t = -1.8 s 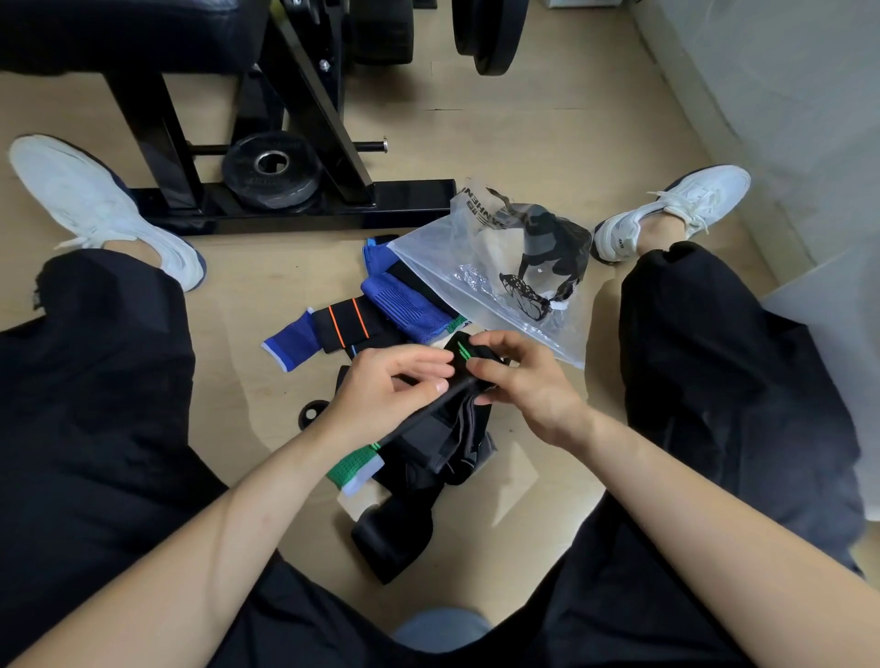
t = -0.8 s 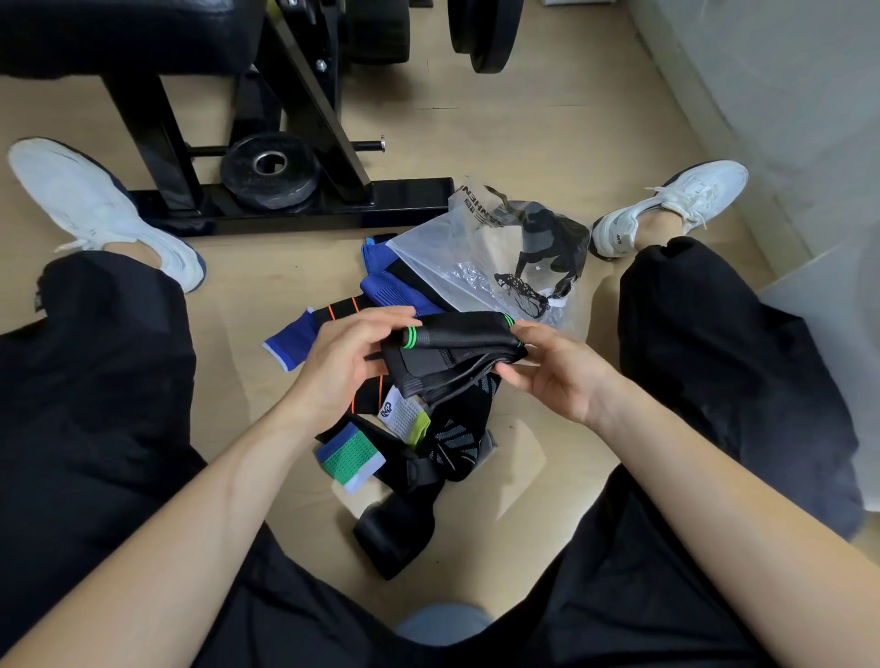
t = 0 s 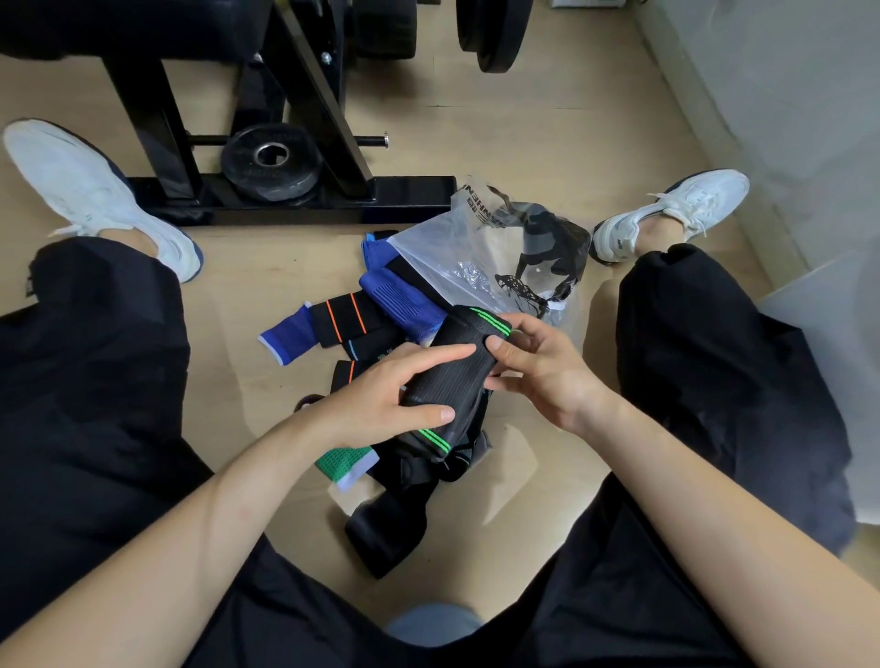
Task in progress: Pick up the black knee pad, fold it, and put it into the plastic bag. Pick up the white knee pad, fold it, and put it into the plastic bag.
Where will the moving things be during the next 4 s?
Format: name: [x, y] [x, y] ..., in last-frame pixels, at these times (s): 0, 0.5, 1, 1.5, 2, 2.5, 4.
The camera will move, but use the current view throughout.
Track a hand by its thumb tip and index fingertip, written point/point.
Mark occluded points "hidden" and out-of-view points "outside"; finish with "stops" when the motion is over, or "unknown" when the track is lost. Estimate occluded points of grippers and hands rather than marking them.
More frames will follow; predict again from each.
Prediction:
black knee pad with green stripes: [455, 381] [422, 371] [420, 350] [482, 288] [529, 242] [504, 253] [492, 263]
translucent printed plastic bag: [500, 259] [490, 258] [493, 266] [511, 247] [518, 238] [519, 235] [487, 270]
left hand: [448, 412]/[470, 346] [425, 392]/[436, 337] [429, 371]/[433, 314] [492, 301]/[492, 251] [539, 262]/[523, 215] [526, 302]/[519, 274] [422, 401]/[418, 398]
right hand: [488, 344]/[485, 330] [509, 342]/[498, 312] [534, 318]/[491, 304] [555, 256]/[539, 203] [559, 243]/[558, 183] [561, 243]/[559, 181] [440, 432]/[436, 396]

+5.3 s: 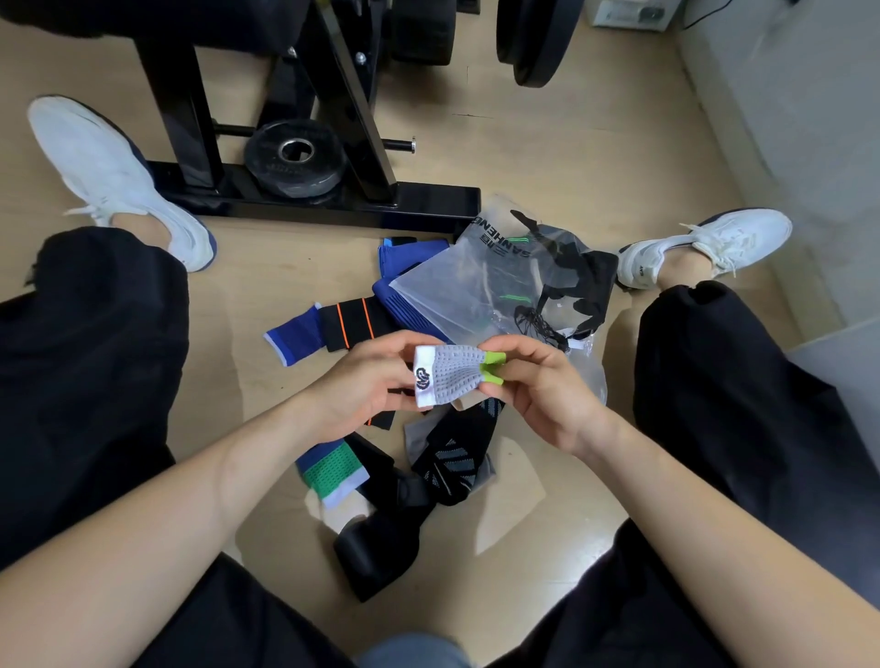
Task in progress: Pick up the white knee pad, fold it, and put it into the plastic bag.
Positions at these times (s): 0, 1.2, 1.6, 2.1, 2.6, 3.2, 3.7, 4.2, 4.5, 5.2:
translucent printed plastic bag: [512, 287] [501, 285] [505, 292] [513, 260] [522, 267] [517, 270] [503, 283] [516, 276] [486, 281] [486, 281]
white wristband with lime edge: [455, 373] [411, 360] [398, 285] [438, 239] [471, 244] [534, 281] [504, 292] stops
cream white knee pad: [475, 379] [475, 379] [475, 379] [475, 379] [475, 379] [475, 379] [472, 378] [480, 379] [441, 418] [433, 389]
left hand: [418, 376]/[444, 352] [421, 369]/[441, 362] [416, 325]/[431, 300] [438, 284]/[454, 256] [464, 299]/[483, 273] [516, 302]/[537, 285] [460, 405]/[452, 381] [462, 395]/[453, 390] [451, 387]/[429, 399] [388, 361]/[378, 360]
right hand: [490, 376]/[479, 355] [508, 373]/[487, 347] [517, 289]/[493, 253] [553, 220]/[534, 176] [556, 243]/[546, 199] [570, 261]/[560, 215] [533, 295]/[529, 257] [512, 354]/[505, 331] [451, 420]/[468, 383] [488, 386]/[490, 389]

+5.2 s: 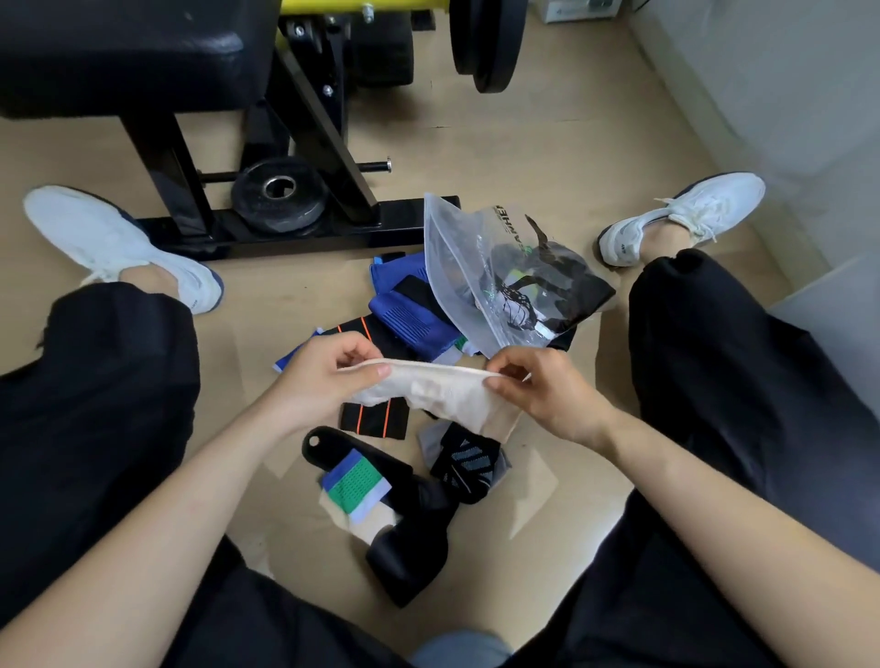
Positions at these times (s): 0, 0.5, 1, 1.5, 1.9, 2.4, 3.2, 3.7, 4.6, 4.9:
translucent printed plastic bag: [509, 278] [509, 278] [509, 278] [509, 278] [509, 278] [509, 278] [509, 278] [509, 278] [450, 281] [465, 276]
cream white knee pad: [437, 391] [439, 385] [440, 395] [457, 397] [448, 433] [453, 376] [486, 384] [468, 401] [363, 333] [408, 305]
left hand: [391, 371]/[381, 372] [376, 341]/[373, 348] [436, 366]/[438, 366] [424, 356]/[421, 323] [436, 387]/[426, 387] [443, 395]/[429, 360] [434, 415]/[486, 374] [464, 409]/[482, 373] [368, 345]/[362, 309] [411, 318]/[405, 274]
right hand: [487, 380]/[489, 383] [510, 354]/[516, 363] [456, 379]/[450, 368] [478, 396]/[466, 373] [487, 407]/[462, 391] [498, 365]/[481, 337] [511, 340]/[498, 339] [506, 368]/[487, 341] [464, 298]/[432, 272] [501, 269]/[474, 225]

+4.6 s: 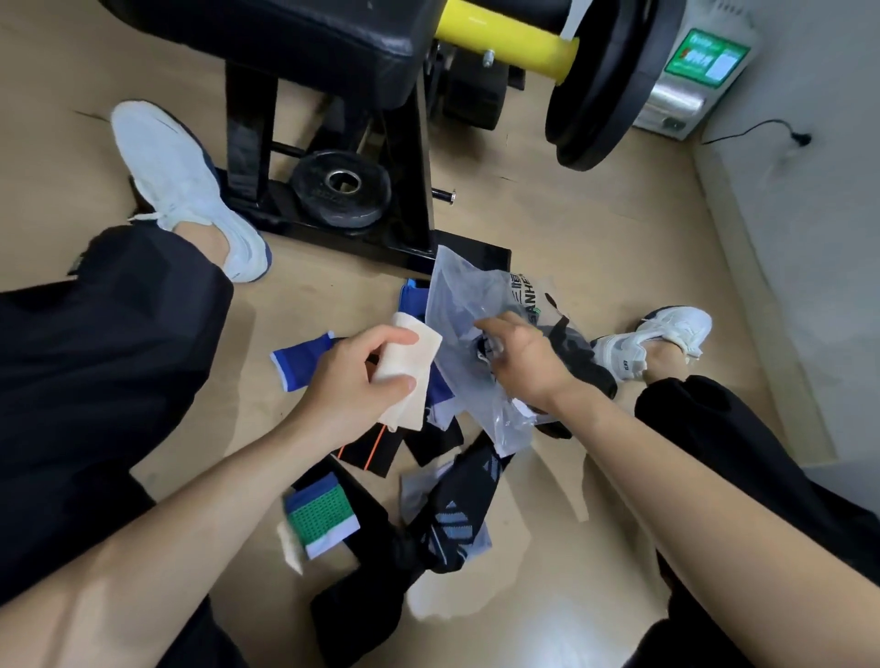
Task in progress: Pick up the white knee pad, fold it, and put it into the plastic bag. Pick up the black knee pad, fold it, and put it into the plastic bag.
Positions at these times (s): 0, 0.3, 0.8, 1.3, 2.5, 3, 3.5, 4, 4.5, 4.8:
translucent printed plastic bag: [495, 337] [517, 340] [532, 350] [522, 357] [531, 364] [555, 371] stops
cream white knee pad: [407, 368] [464, 353] [538, 350] [515, 358] [523, 350] stops
black knee pad with blue pattern: [458, 507] [458, 507] [458, 507] [458, 507] [464, 490] [453, 489] [489, 513] [535, 533] [515, 512] [508, 449]
black wrist guard strap: [374, 572] [374, 572] [374, 572] [374, 572] [374, 572] [374, 572] [374, 572] [382, 577] [395, 601] [395, 601]
left hand: [407, 380]/[414, 342] [460, 368]/[469, 322] [532, 382]/[536, 326] [512, 384]/[515, 344] [443, 487]/[442, 478] [450, 486]/[452, 470] [430, 493]/[416, 502] [369, 525]/[379, 508] [439, 520]/[454, 507] [414, 427]/[420, 412]
right hand: [504, 359]/[480, 321] [556, 346]/[543, 294] [576, 372]/[581, 311] [569, 383]/[566, 317] [513, 424]/[509, 386] [448, 488]/[461, 454] [514, 480]/[522, 448] [524, 493]/[558, 512] [554, 450]/[553, 463] [624, 394]/[620, 392]

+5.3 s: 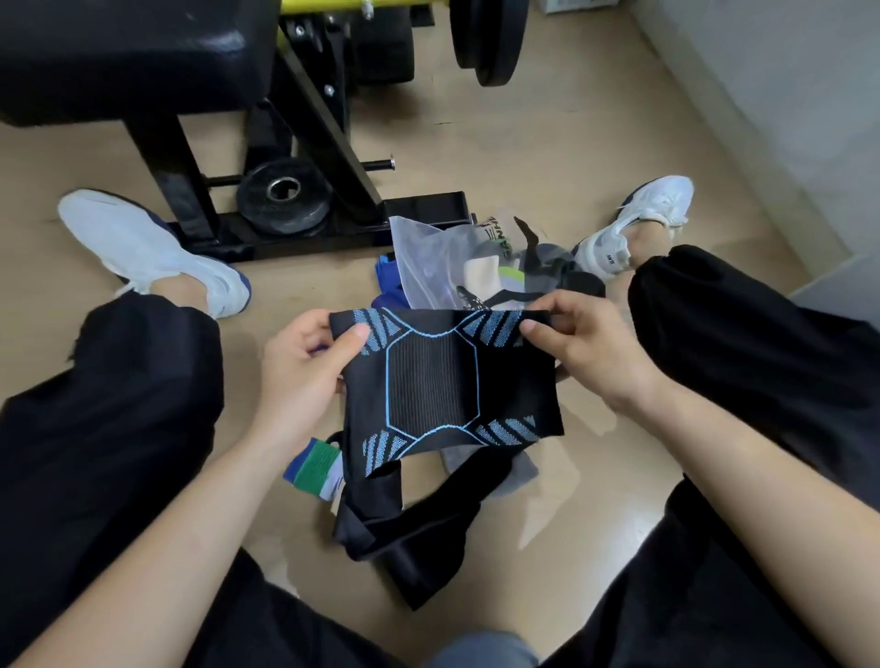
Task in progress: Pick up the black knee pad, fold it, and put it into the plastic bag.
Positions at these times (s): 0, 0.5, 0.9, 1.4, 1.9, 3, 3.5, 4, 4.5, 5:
black knee pad with blue pattern: [437, 383] [433, 398] [439, 389] [454, 439] [424, 460] [445, 381] [467, 370] [466, 383] [459, 350] [432, 414]
left hand: [357, 328]/[358, 326] [421, 361]/[425, 350] [427, 369]/[442, 345] [426, 413]/[409, 394] [422, 394]/[410, 375] [421, 403]/[438, 342] [451, 402]/[461, 366] [457, 421]/[452, 319] [422, 375]/[423, 350] [439, 427]/[457, 360]
right hand: [524, 322]/[524, 322] [455, 369]/[451, 362] [436, 394]/[458, 361] [472, 392]/[462, 378] [453, 408]/[427, 377] [493, 358]/[477, 328] [491, 340]/[478, 321] [502, 332]/[492, 304] [518, 314]/[517, 286] [470, 353]/[467, 325]

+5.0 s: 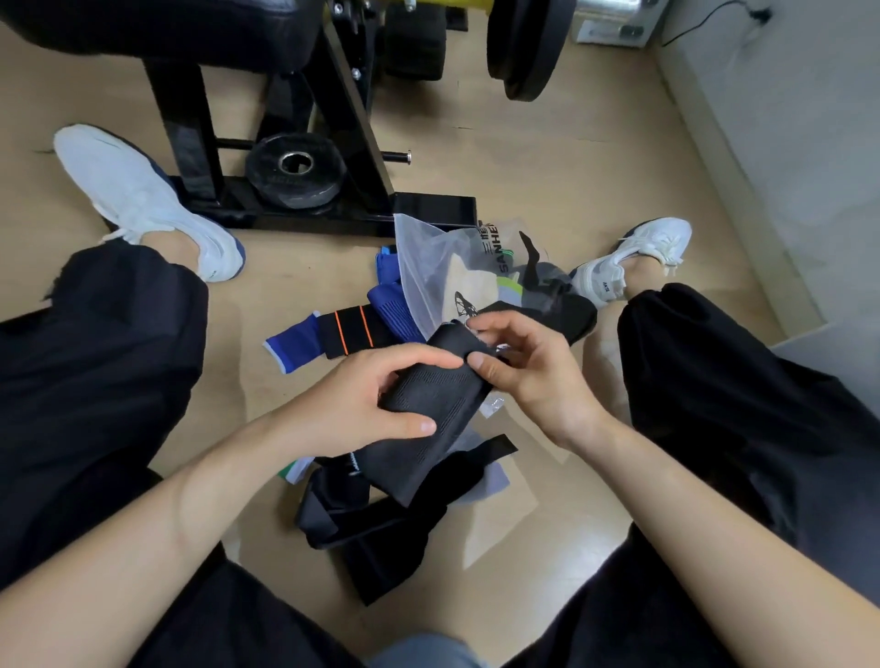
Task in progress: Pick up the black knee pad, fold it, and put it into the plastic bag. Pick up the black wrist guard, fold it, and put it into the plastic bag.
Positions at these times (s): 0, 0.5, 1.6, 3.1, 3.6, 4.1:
translucent printed plastic bag: [481, 278] [456, 290] [508, 269] [500, 267] [487, 274] [487, 305]
black knee pad with blue pattern: [426, 410] [355, 354] [486, 287] [510, 290] [504, 306] [476, 319]
left hand: [431, 425]/[458, 361] [377, 365]/[376, 306] [498, 296]/[481, 247] [499, 304]/[516, 284] [507, 333]/[516, 304] [440, 488]/[426, 464]
right hand: [470, 356]/[471, 328] [455, 340]/[435, 304] [531, 306]/[540, 240] [535, 314]/[548, 243] [524, 334]/[521, 262] [498, 362]/[478, 316]

